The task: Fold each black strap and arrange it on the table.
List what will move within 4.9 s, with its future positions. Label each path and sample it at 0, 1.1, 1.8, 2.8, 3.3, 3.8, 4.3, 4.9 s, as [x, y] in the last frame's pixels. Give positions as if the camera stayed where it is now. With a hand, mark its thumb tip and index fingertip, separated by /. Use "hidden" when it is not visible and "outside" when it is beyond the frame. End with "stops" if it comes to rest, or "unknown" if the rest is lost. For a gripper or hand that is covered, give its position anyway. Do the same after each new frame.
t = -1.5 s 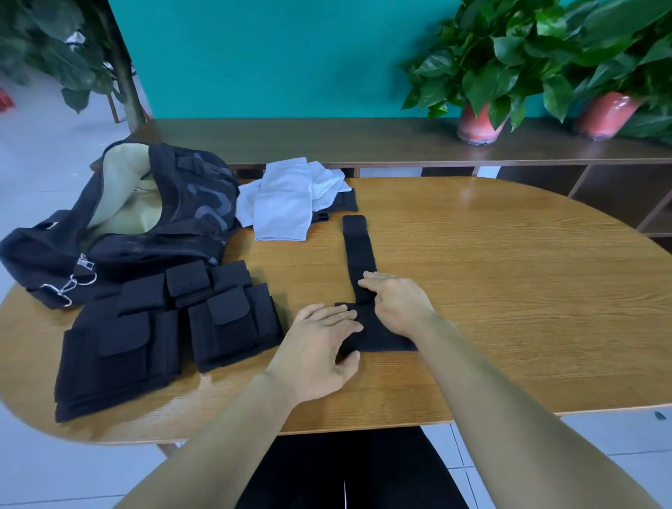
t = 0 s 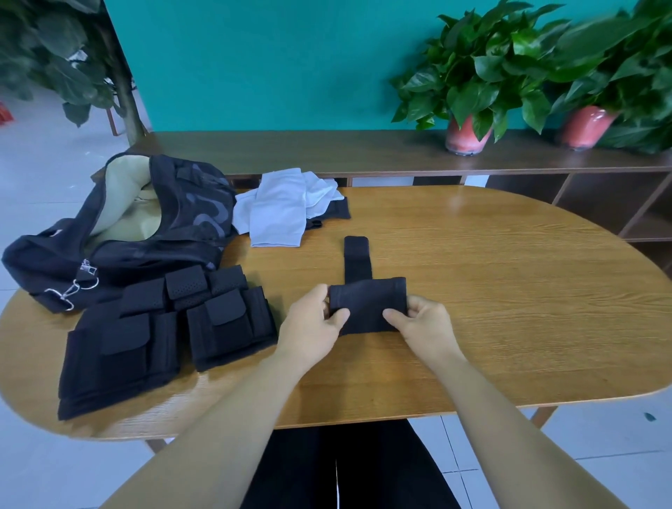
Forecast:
black strap: [366, 302] [360, 313] [366, 320] [359, 310] [361, 329] [368, 328] [355, 332] [365, 330]
left hand: [347, 308]/[333, 312] [342, 329]/[355, 309] [349, 333]/[343, 321] [342, 315]/[348, 290] [345, 344]/[347, 318] [344, 340]/[347, 313] [343, 342]/[345, 315] [337, 322]/[324, 319]
right hand: [384, 312]/[382, 309] [371, 339]/[362, 299] [377, 329]/[378, 321] [366, 317]/[362, 297] [369, 320]/[363, 305] [352, 280]/[345, 276] [376, 338]/[364, 340] [375, 320]/[392, 301]

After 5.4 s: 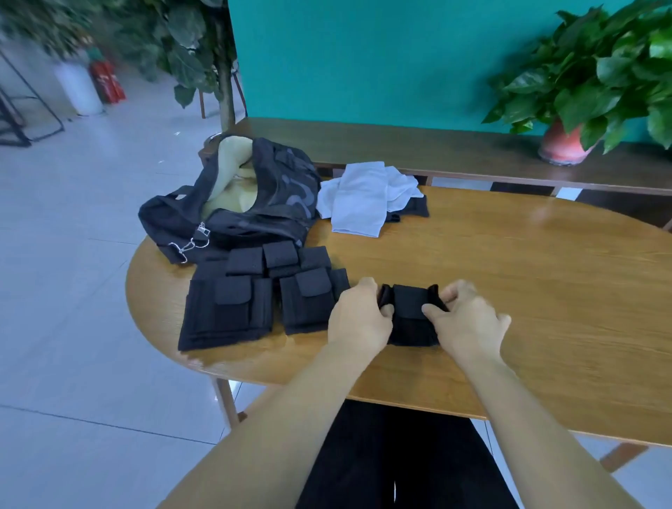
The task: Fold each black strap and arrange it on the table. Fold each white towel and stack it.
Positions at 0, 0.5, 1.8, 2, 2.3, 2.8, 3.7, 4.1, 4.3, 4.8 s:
black strap: [411, 313] [316, 277] [339, 289] [301, 285] stops
white towel: [360, 198] [360, 198] [360, 198] [360, 198] [360, 198] [360, 198] [360, 198] [391, 227] [390, 227] [422, 262]
left hand: [384, 300]/[372, 302] [290, 275]/[275, 249] [302, 332]/[326, 292] [333, 308]/[355, 279] [366, 251]/[386, 231] [369, 206]/[371, 191] [393, 240]/[399, 224] [382, 234]/[391, 208] [373, 244]/[381, 219] [403, 263]/[405, 235]
right hand: [429, 300]/[443, 297] [329, 260]/[341, 254] [371, 298]/[351, 272] [403, 279]/[389, 252] [429, 257]/[418, 235] [408, 213]/[406, 198] [423, 252]/[416, 235] [421, 240]/[425, 254] [408, 257]/[414, 261] [468, 283]/[463, 285]

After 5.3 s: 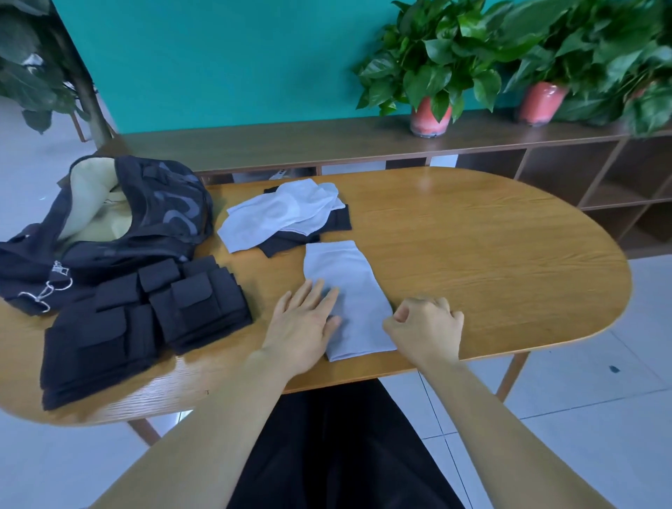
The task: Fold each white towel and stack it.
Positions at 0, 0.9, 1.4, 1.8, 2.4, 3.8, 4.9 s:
white towel: [349, 297] [345, 301] [346, 304] [350, 309] [351, 297] [346, 285] [341, 283]
left hand: [336, 310]/[335, 281] [351, 343]/[325, 293] [329, 266]/[325, 245] [340, 268]/[320, 248] [344, 271]/[331, 243] [328, 294]/[320, 313] [343, 335]/[334, 294]
right hand: [396, 319]/[398, 327] [349, 325]/[369, 288] [352, 267]/[353, 239] [337, 271]/[341, 244] [365, 268]/[369, 243] [378, 295]/[392, 311] [361, 322]/[370, 305]

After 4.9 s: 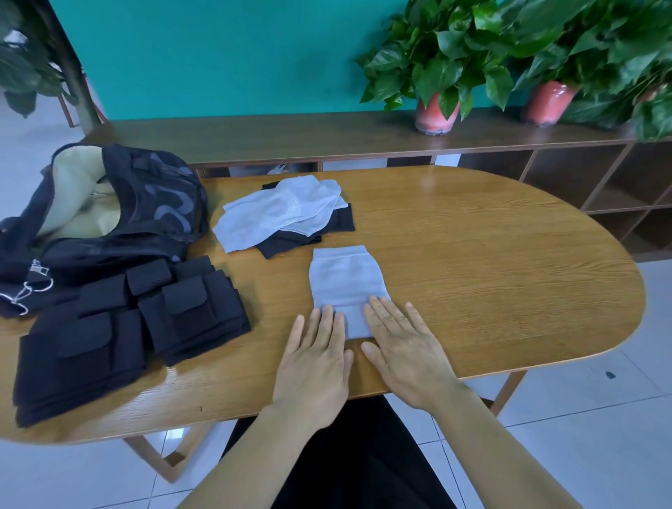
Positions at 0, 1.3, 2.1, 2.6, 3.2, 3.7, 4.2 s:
white towel: [348, 292] [355, 287] [365, 303] [357, 302] [358, 317] [357, 319] [352, 307]
left hand: [350, 350]/[339, 303] [383, 324]/[375, 322] [346, 329]/[360, 317] [381, 319]/[367, 333] [341, 334]/[345, 321] [341, 363]/[343, 352] [335, 305]/[320, 332]
right hand: [367, 334]/[375, 314] [398, 304]/[389, 289] [409, 309]/[396, 301] [406, 323]/[392, 318] [396, 349]/[384, 347] [394, 375]/[374, 337] [376, 331]/[382, 326]

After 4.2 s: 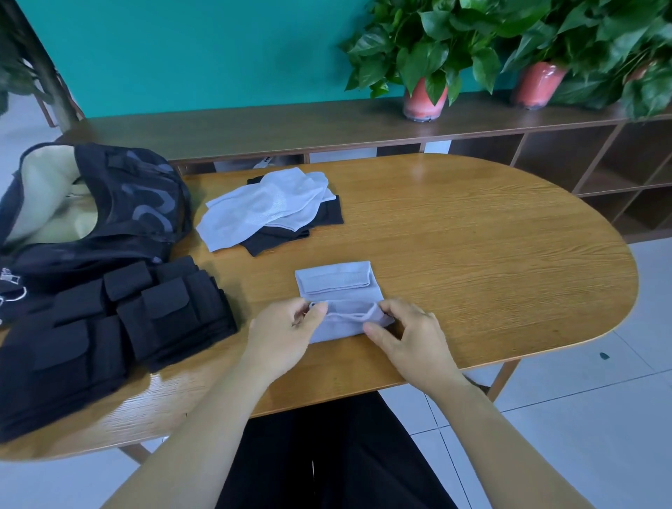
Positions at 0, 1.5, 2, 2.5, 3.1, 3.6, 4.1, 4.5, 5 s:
white towel: [340, 302] [344, 302] [341, 299] [343, 293] [340, 282] [340, 284] [334, 285] [359, 267] [416, 227]
left hand: [322, 301]/[308, 330] [328, 341]/[330, 318] [328, 316]/[332, 320] [322, 305]/[298, 319] [304, 274]/[302, 287] [298, 272]/[292, 260] [316, 301]/[315, 265] [333, 278]/[346, 244] [389, 232]/[409, 208]
right hand: [365, 326]/[372, 321] [358, 340]/[371, 313] [377, 331]/[363, 316] [381, 300]/[374, 304] [370, 261]/[384, 281] [376, 251]/[389, 264] [346, 296]/[338, 266] [375, 273]/[367, 249] [428, 239]/[427, 217]

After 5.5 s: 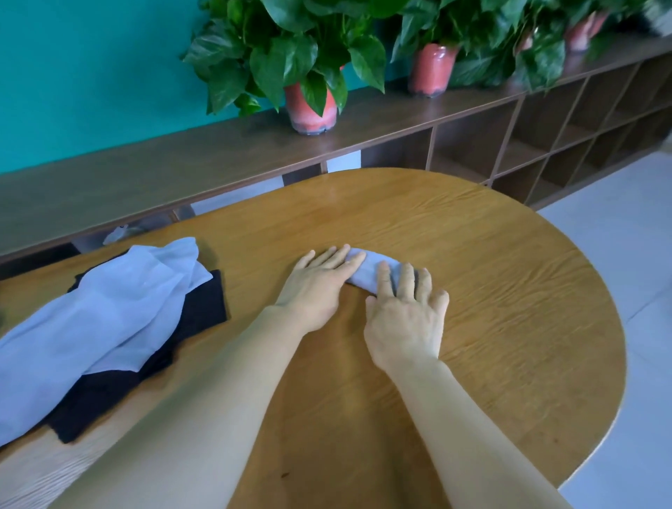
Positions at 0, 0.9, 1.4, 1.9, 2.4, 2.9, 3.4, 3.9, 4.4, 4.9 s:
white towel: [84, 325] [84, 325] [89, 323] [61, 357] [190, 468] [215, 497] outside outside [249, 493] [243, 502]
left hand: [328, 275]/[362, 240] [67, 409]/[61, 346] outside outside outside outside/[185, 468] outside outside/[163, 468] [212, 437]/[191, 381] [185, 495]/[160, 401]
right hand: [373, 292]/[387, 257] [198, 374]/[209, 319] [61, 453]/[52, 428] [80, 421]/[82, 428] outside outside/[210, 459] outside/[267, 462] outside/[251, 423] [219, 416]/[209, 377] [229, 416]/[252, 353]

